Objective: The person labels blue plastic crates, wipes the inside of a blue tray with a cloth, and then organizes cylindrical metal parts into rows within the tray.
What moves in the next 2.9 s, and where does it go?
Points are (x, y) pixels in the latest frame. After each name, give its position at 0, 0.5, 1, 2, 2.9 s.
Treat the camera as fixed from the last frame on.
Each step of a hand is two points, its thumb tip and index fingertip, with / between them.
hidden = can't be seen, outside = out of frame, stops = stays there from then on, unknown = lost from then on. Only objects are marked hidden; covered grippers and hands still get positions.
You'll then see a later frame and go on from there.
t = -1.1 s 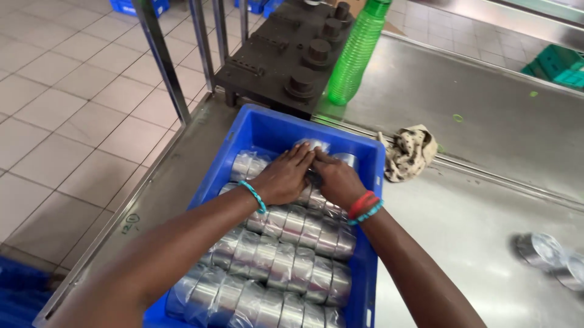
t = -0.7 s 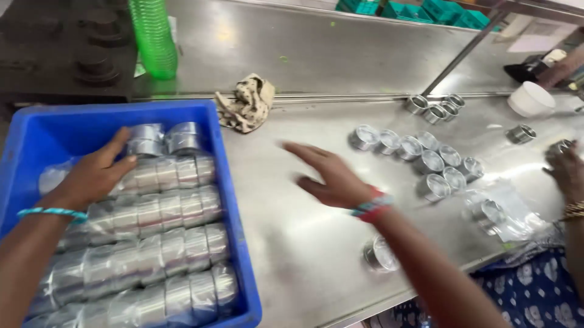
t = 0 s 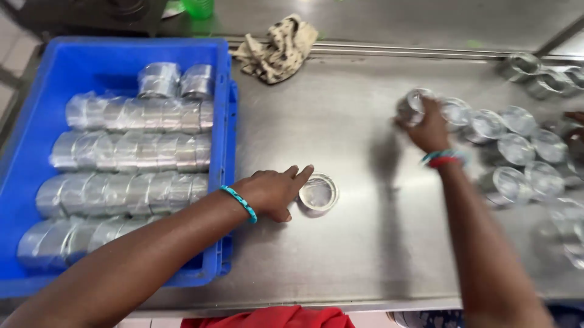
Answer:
plastic-wrapped metal cylinder: (413, 107) (355, 157) (312, 162) (84, 70) (96, 62)
round metal ring part: (318, 194) (318, 194) (310, 181) hidden (105, 71)
left hand: (282, 219)/(307, 169) (287, 172)/(286, 138) (310, 160)/(303, 160) (101, 89)/(83, 44) (128, 96)/(118, 67)
right hand: (390, 123)/(408, 98) (343, 172)/(348, 131) (302, 188)/(313, 142) (123, 70)/(74, 44) (132, 95)/(113, 75)

